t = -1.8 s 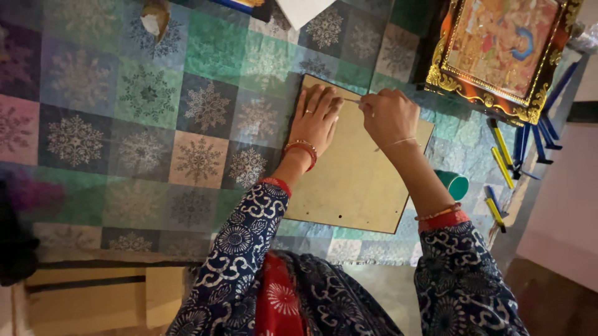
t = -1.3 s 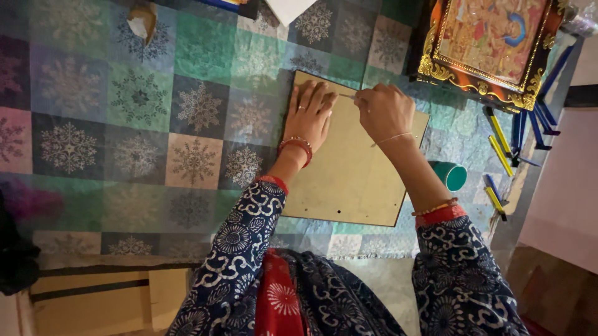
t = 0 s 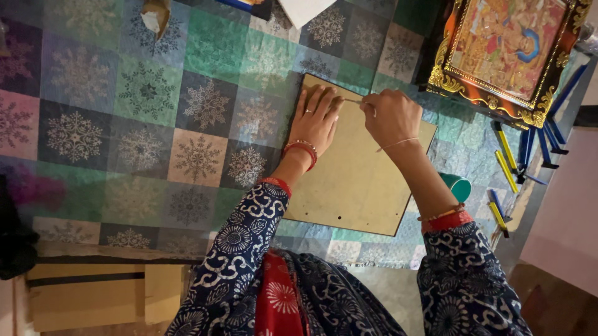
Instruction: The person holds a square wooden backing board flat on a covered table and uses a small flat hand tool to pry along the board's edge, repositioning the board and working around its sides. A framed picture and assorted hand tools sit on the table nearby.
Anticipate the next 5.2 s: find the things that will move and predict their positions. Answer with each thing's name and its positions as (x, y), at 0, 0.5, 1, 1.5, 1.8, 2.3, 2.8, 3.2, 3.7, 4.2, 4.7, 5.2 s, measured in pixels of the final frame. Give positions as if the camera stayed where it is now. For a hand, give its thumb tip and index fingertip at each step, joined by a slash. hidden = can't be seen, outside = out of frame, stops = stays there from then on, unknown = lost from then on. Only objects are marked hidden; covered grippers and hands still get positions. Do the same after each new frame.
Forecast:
small metal screwdriver: (363, 104) (359, 102) (356, 98) (355, 96) (359, 98) (358, 98) (355, 96) (350, 90) (342, 100) (350, 113) stops
left hand: (337, 116)/(342, 94) (338, 114)/(344, 93) (340, 113)/(344, 91) (341, 112)/(345, 89) (342, 112)/(345, 89) (341, 112)/(345, 90) (341, 111)/(343, 89) (321, 101)/(331, 80) (313, 128)/(309, 99) (326, 124)/(320, 90) (323, 125)/(322, 94) (323, 125)/(313, 90)
right hand: (364, 105)/(365, 106) (360, 103)/(366, 106) (358, 103)/(366, 102) (368, 103)/(370, 102) (364, 104)/(367, 93) (362, 107)/(366, 97) (355, 103)/(368, 103) (349, 88)/(366, 79) (341, 104)/(341, 100) (345, 113)/(346, 106) stops

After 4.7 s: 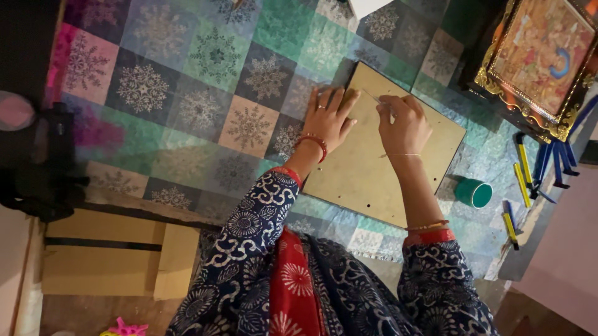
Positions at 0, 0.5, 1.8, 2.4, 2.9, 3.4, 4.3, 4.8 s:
small metal screwdriver: (384, 106) (383, 106) (372, 94) (362, 92) (366, 94) (364, 96) (386, 110) (394, 151)
left hand: (354, 121)/(358, 90) (353, 121)/(349, 85) (355, 119)/(353, 87) (354, 119)/(352, 84) (355, 118)/(354, 85) (354, 119)/(352, 86) (351, 115)/(353, 91) (355, 86)/(355, 82)
right hand: (381, 106)/(382, 100) (378, 107)/(381, 102) (379, 98)/(374, 94) (367, 90)/(370, 86) (369, 95)/(376, 96) (371, 102)/(367, 100) (384, 112)/(388, 108) (390, 150)/(396, 145)

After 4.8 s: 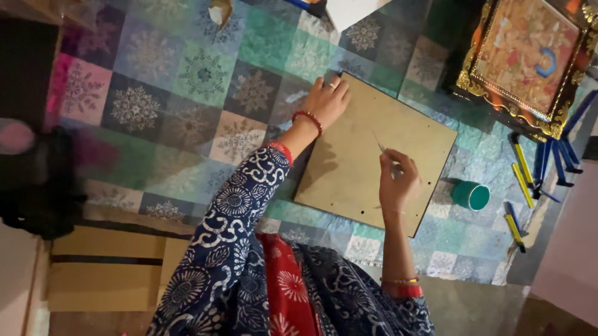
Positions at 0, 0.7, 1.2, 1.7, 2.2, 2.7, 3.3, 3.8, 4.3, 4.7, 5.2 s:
small metal screwdriver: (388, 157) (378, 163) (379, 139) (365, 111) (364, 112) (362, 111) (362, 110) (356, 106) (350, 99) stops
left hand: (347, 96)/(346, 92) (342, 99)/(333, 92) (340, 83)/(333, 76) (343, 94)/(335, 77) (344, 95)/(336, 78) (342, 94)/(337, 78) stops
right hand: (384, 157)/(389, 151) (371, 157)/(377, 153) (370, 135)/(374, 131) (363, 111)/(364, 106) (363, 111)/(365, 109) (360, 110)/(363, 107) (361, 109)/(363, 106) (358, 109)/(358, 105) (354, 103)/(359, 97) (350, 98)/(360, 98) (350, 98)/(361, 97)

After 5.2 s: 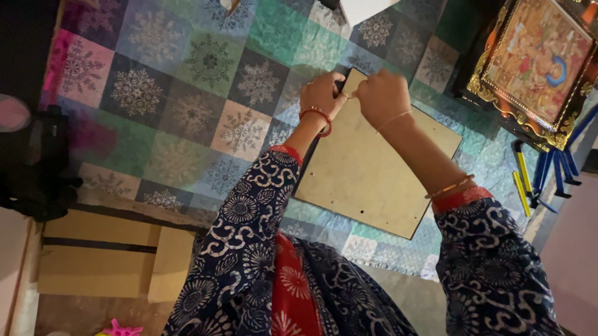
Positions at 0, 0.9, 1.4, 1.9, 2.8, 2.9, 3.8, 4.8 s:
small metal screwdriver: (355, 96) (353, 97) (359, 96) (356, 99) (356, 98) (355, 98) hidden (343, 185)
left hand: (352, 90)/(348, 72) (352, 90)/(349, 72) (352, 90)/(348, 72) (351, 89)/(348, 71) (351, 90)/(348, 72) (351, 90)/(348, 73) (322, 113)/(324, 98) (310, 170)/(317, 151)
right hand: (356, 95)/(367, 95) (356, 98)/(363, 97) (367, 97)/(366, 96) (369, 102)/(368, 104) (369, 102)/(370, 104) (368, 103)/(369, 104) (355, 81)/(366, 79) (336, 181)/(340, 175)

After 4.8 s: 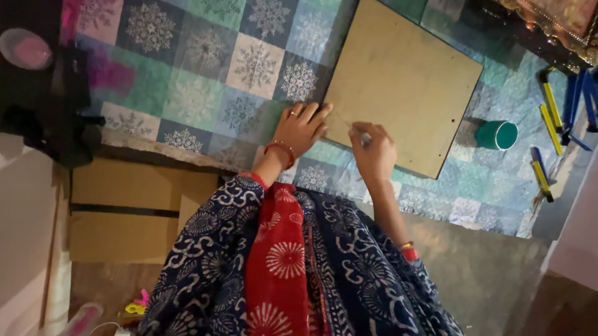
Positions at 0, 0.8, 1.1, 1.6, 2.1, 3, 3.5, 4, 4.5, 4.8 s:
small metal screwdriver: (361, 135) (357, 117) (355, 115) (354, 112) (343, 105) (340, 106) (347, 104) stops
right hand: (352, 131)/(356, 126) (355, 116)/(359, 114) (355, 113)/(358, 112) (354, 111)/(357, 112) (351, 110)/(350, 108) (355, 106)/(349, 106) (363, 104)/(353, 105) stops

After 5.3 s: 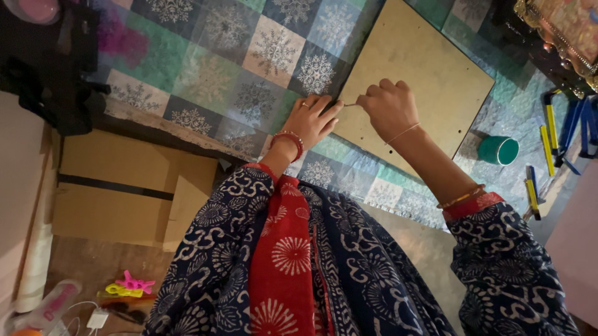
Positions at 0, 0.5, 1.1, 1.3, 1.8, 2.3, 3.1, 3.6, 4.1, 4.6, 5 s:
small metal screwdriver: (356, 105) (355, 104) (350, 104) (351, 102) (368, 100) (405, 121) (380, 110) stops
left hand: (336, 118)/(343, 100) (335, 120)/(342, 102) (337, 119)/(343, 100) (338, 120)/(344, 101) (339, 122)/(346, 102) (345, 105)/(344, 103) (333, 125)/(336, 96) stops
right hand: (373, 105)/(362, 105) (370, 106)/(363, 106) (356, 109)/(366, 108) (356, 103)/(369, 101) (367, 104)/(371, 103) (396, 115)/(406, 115) (376, 107)/(389, 105) (371, 98)/(384, 104) (374, 99)/(384, 104) (375, 96)/(385, 111) (374, 96)/(383, 111)

